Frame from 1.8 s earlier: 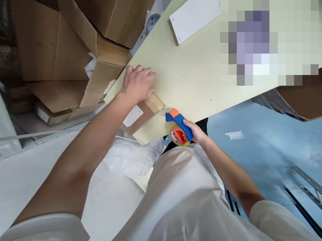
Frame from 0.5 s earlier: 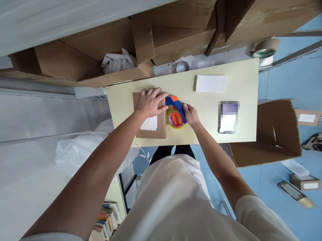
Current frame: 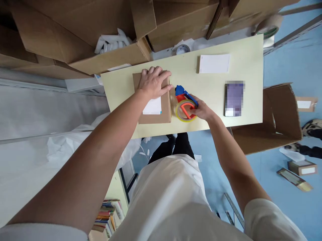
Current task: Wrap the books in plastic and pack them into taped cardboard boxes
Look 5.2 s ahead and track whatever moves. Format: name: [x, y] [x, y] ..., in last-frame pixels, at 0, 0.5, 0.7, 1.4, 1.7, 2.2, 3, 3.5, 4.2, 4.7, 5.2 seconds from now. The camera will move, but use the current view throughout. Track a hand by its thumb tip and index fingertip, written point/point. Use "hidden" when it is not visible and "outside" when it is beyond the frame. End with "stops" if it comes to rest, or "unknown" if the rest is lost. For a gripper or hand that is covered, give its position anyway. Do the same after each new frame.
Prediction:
small cardboard box: [153, 100] [151, 101] [151, 92] [145, 91] [147, 92] [150, 90] [145, 90] [145, 90] [147, 95] [150, 100] [149, 102]
blue and orange tape dispenser: [185, 104] [177, 133] [184, 105] [182, 124] [179, 106] [182, 89] [181, 81] [187, 121] [255, 88] hidden hidden
left hand: [171, 88]/[171, 76] [165, 84]/[161, 66] [154, 89]/[144, 67] [160, 92]/[155, 69] [159, 97]/[151, 70] [164, 94]/[158, 62] [165, 90]/[155, 64] [167, 89]/[159, 63] [150, 107]/[137, 85] [146, 112]/[126, 98] [137, 116]/[130, 107]
right hand: [189, 113]/[185, 97] [181, 138]/[182, 121] [186, 111]/[185, 97] [184, 130]/[182, 112] [180, 111]/[182, 96] [186, 95]/[181, 81] [184, 85]/[179, 75] [192, 120]/[183, 106] [284, 123]/[315, 52] unknown

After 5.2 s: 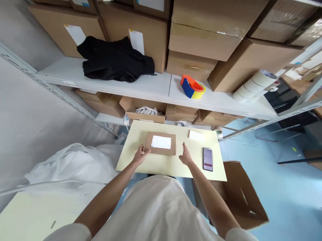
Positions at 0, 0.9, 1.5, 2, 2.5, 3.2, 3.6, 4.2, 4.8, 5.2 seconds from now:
small cardboard box: [160, 144] [169, 147] stops
stack of white labels: [196, 136] [196, 136] [196, 136] [196, 136] [197, 136] [197, 132] [193, 130] [191, 135] stops
left hand: [151, 150]/[146, 144] [156, 148]/[155, 144] [175, 152]/[176, 149] [196, 147]/[195, 145] [191, 142]/[188, 142] [195, 129]/[192, 130] [192, 126]/[190, 122] [197, 132]/[196, 135] [199, 132]/[198, 135] [197, 129]/[195, 132]
right hand: [180, 154]/[181, 140] [182, 150]/[183, 147] [183, 154]/[183, 149] [200, 148]/[198, 142] [201, 143]/[197, 141] [200, 136]/[198, 136] [201, 132]/[197, 133] [200, 135]/[197, 137] [199, 139]/[195, 128] [199, 137]/[195, 127]

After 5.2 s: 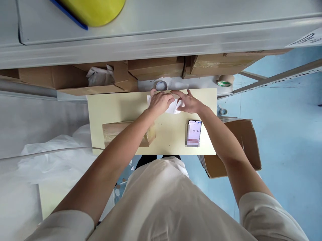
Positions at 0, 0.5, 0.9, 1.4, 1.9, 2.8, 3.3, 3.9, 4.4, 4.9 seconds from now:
stack of white labels: [169, 105] [180, 104] stops
white adhesive label: hidden [159, 99] [154, 120] [102, 162] [57, 193] [51, 198] [82, 177] [129, 145] [115, 141] [108, 148]
label backing paper: hidden hidden hidden hidden hidden hidden [61, 165] [65, 109] hidden hidden
left hand: [173, 99]/[172, 102] [161, 90]/[161, 93] [149, 118]/[150, 107] [83, 186]/[96, 169] [42, 224]/[65, 206] [56, 224]/[68, 219] [56, 178]/[58, 179] [54, 117]/[64, 117] [92, 133]/[82, 118] [87, 161]/[94, 159]
right hand: [179, 109]/[171, 93] [187, 108]/[181, 99] [162, 120]/[164, 110] [91, 187]/[84, 181] [62, 217]/[53, 214] [59, 227]/[59, 221] [91, 195]/[105, 189] [136, 159]/[142, 156] [120, 152]/[126, 151] [119, 157]/[129, 140]

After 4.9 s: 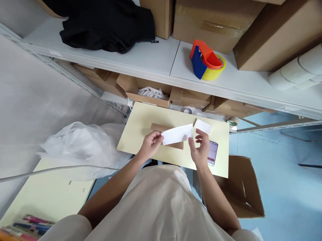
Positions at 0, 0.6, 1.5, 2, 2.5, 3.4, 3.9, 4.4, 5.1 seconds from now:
small cardboard box: [167, 136] [167, 136] [167, 136] [167, 136] [167, 138] [259, 227] [260, 221] hidden hidden
white adhesive label: [177, 134] [166, 140] [168, 135] [167, 137] [168, 138] [259, 226] [264, 223] hidden hidden
left hand: [164, 137]/[164, 139] [156, 137]/[155, 134] [163, 149]/[167, 136] [158, 147]/[158, 132] [157, 135]/[155, 130] [248, 199]/[248, 191] [241, 207]/[250, 197] [165, 147]/[167, 141] [72, 238]/[76, 228]
right hand: [189, 139]/[193, 132] [178, 141]/[181, 136] [163, 149]/[168, 134] [170, 146]/[178, 136] [180, 142]/[184, 140] outside outside [181, 163]/[180, 155] [98, 201]/[93, 201]

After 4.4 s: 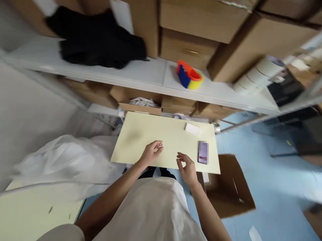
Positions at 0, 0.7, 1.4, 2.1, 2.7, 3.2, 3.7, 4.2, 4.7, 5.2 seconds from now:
tan book with colorful logo: hidden outside outside outside outside outside [141, 176] [150, 156] [150, 147] [153, 142]
left hand: [163, 147]/[163, 143] outside outside outside outside outside [123, 191]/[128, 178] [136, 160]/[142, 157] [133, 149]/[137, 146] [125, 149]/[149, 148]
right hand: [179, 159]/[177, 154] [96, 215]/[89, 217] outside outside outside [49, 235]/[66, 206] [154, 156]/[154, 150] [169, 140]/[167, 140] [173, 139]/[173, 132] [173, 133]/[174, 129]

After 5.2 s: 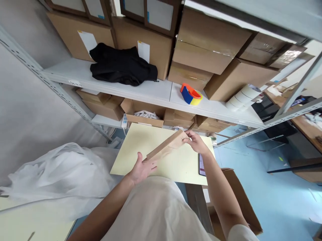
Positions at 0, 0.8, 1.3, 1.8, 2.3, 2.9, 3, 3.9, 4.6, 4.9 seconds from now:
tan book with colorful logo: [166, 147] [172, 147] [164, 142] [171, 146] [163, 150] [150, 154] [146, 147] [139, 136] [135, 135] [135, 135]
left hand: [142, 153]/[160, 154] [157, 156]/[156, 152] [151, 150]/[150, 147] [155, 148]/[163, 151] [150, 149]/[153, 149] [141, 155]/[139, 149] [138, 152]/[134, 145] [135, 140]/[131, 134] [190, 100]/[186, 99] unknown
right hand: [183, 140]/[183, 137] [191, 137]/[188, 134] [183, 130]/[179, 127] [182, 134]/[182, 133] [177, 135]/[176, 131] unknown

